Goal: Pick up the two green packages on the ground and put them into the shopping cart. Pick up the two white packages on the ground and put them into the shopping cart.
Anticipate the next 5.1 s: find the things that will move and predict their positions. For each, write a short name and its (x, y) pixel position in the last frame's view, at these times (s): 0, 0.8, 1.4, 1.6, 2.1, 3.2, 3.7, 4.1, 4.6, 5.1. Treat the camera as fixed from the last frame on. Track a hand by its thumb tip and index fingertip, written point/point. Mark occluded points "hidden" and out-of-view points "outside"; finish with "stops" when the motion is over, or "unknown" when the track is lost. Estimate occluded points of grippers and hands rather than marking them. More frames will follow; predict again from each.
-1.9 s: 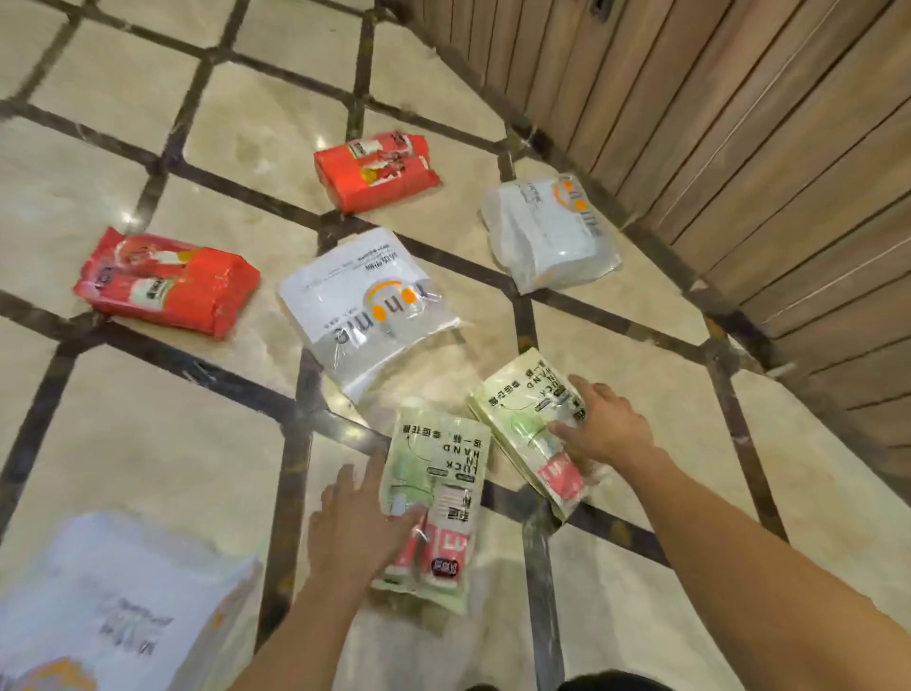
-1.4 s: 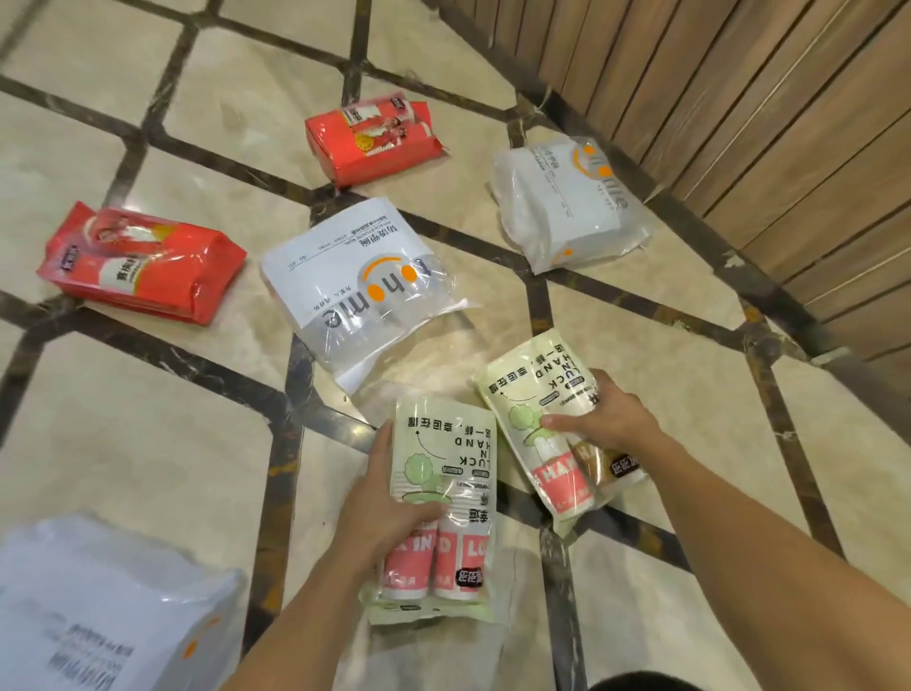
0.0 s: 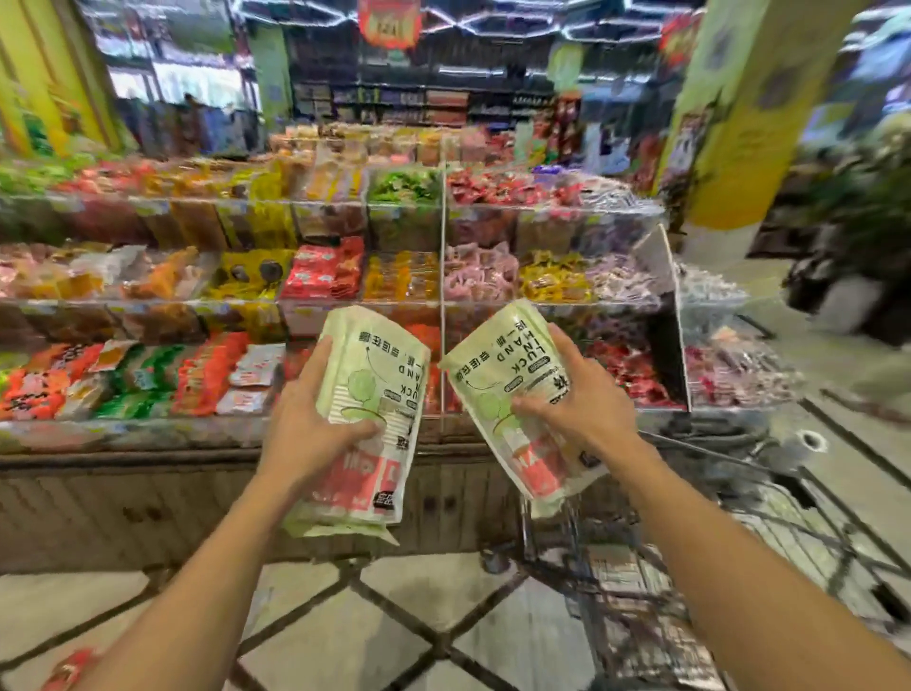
green pack of paper cups: (364, 420) (796, 491) (741, 486) (730, 498) (708, 511) hidden hidden hidden hidden hidden
green pack of paper cups: (522, 406) outside (778, 529) (759, 542) (745, 555) hidden hidden hidden hidden hidden
left hand: (382, 431)/(333, 336) (769, 497)/(730, 431) (714, 521)/(674, 476) (707, 536)/(664, 497) (677, 545)/(656, 534) outside outside outside outside outside
right hand: (506, 399)/(545, 322) outside (770, 510)/(798, 499) (752, 524)/(775, 515) (743, 538)/(757, 520) (380, 586)/(335, 515) outside outside outside outside

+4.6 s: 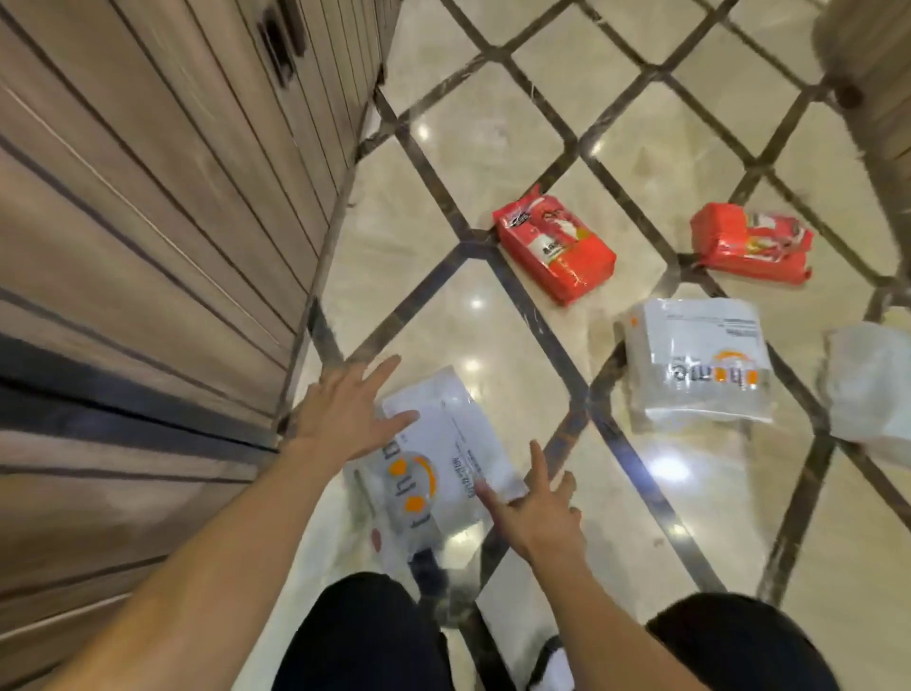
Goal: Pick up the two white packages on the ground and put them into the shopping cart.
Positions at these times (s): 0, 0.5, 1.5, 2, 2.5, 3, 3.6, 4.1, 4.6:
white tohome pack of plastic bowls: (431, 463) (442, 437) hidden hidden hidden hidden hidden hidden hidden
left hand: (421, 409)/(395, 351) (441, 380)/(424, 332) unknown
right hand: (478, 477)/(540, 437) (483, 407)/(551, 403) unknown

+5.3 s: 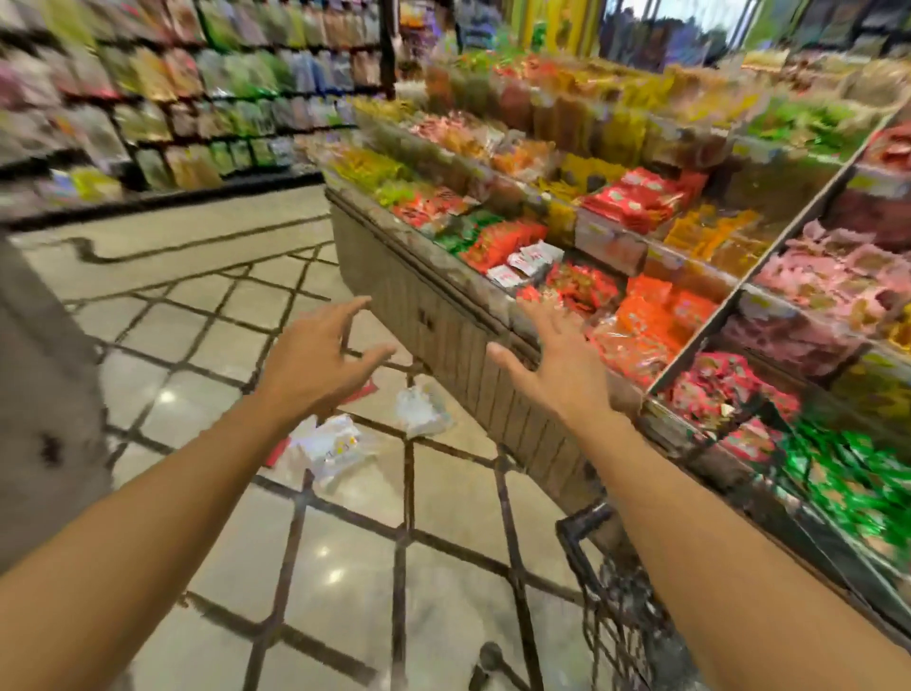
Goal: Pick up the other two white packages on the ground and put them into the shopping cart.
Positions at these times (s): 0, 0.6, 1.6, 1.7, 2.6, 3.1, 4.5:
white tohome pack of plastic bowls: (332, 447) (332, 447) (332, 447) (332, 447) (326, 420) (345, 279) outside
left hand: (397, 344)/(372, 301) (219, 302)/(193, 292) (283, 398)/(272, 396) (296, 419)/(287, 416) (314, 413)/(301, 404) (331, 267)/(321, 252) outside
right hand: (492, 339)/(520, 303) (297, 294)/(317, 272) (323, 381)/(333, 368) (330, 401)/(337, 386) (330, 409)/(348, 393) (355, 268)/(384, 258) outside

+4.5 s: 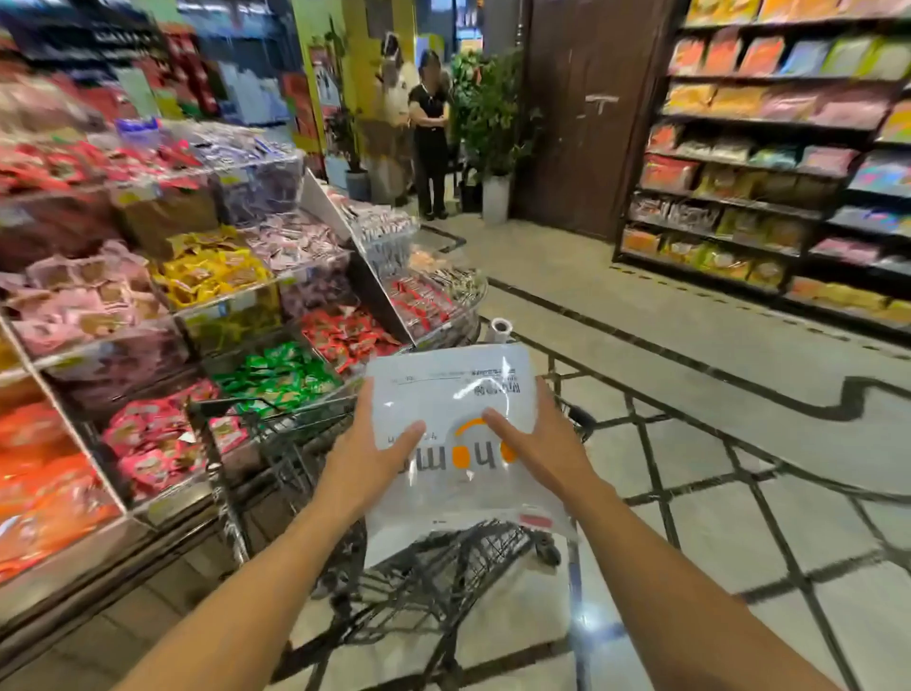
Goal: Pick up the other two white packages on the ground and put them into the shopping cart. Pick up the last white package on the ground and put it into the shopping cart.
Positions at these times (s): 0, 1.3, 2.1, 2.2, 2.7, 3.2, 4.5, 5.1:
white tohome pack of plastic bowls: (458, 445) (485, 410) (423, 477) (425, 479) (426, 469) stops
left hand: (428, 421)/(378, 363) (467, 415)/(442, 408) (402, 481)/(372, 478) (405, 481)/(374, 482) (375, 447)/(347, 451) (176, 513)/(83, 526) unknown
right hand: (486, 409)/(517, 375) (487, 387)/(490, 375) (422, 454)/(435, 436) (422, 455)/(438, 437) (408, 426)/(408, 406) (261, 410)/(230, 380) unknown

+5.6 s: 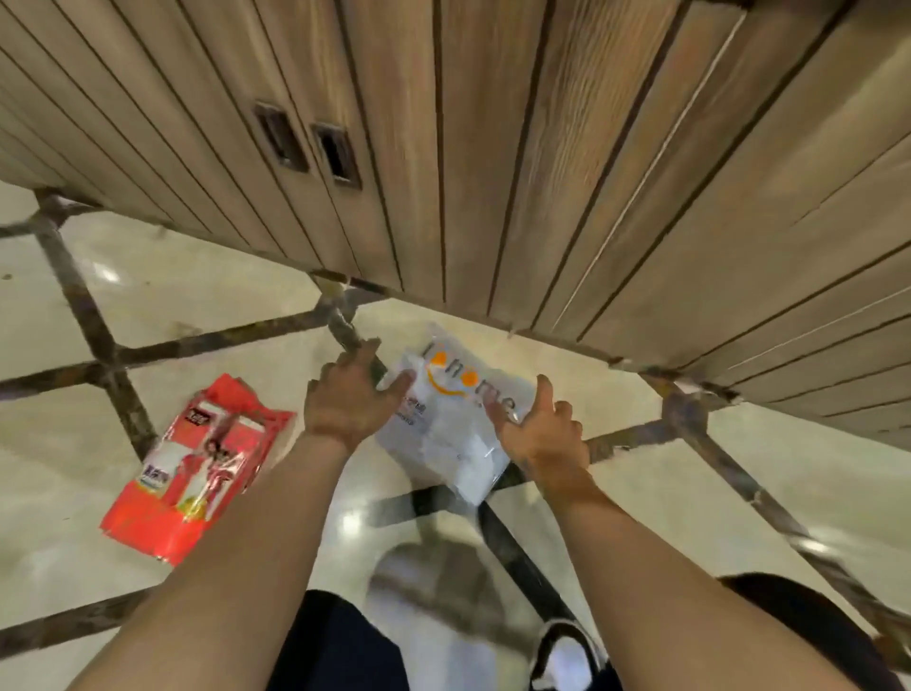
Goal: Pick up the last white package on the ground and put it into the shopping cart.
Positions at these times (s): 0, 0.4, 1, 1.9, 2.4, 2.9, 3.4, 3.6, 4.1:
white tohome pack of plastic bowls: (453, 413) (453, 418) (661, 179) hidden hidden hidden hidden hidden hidden
left hand: (410, 371)/(376, 340) (435, 375)/(406, 342) outside unknown
right hand: (491, 393)/(544, 377) (486, 403)/(542, 388) outside unknown

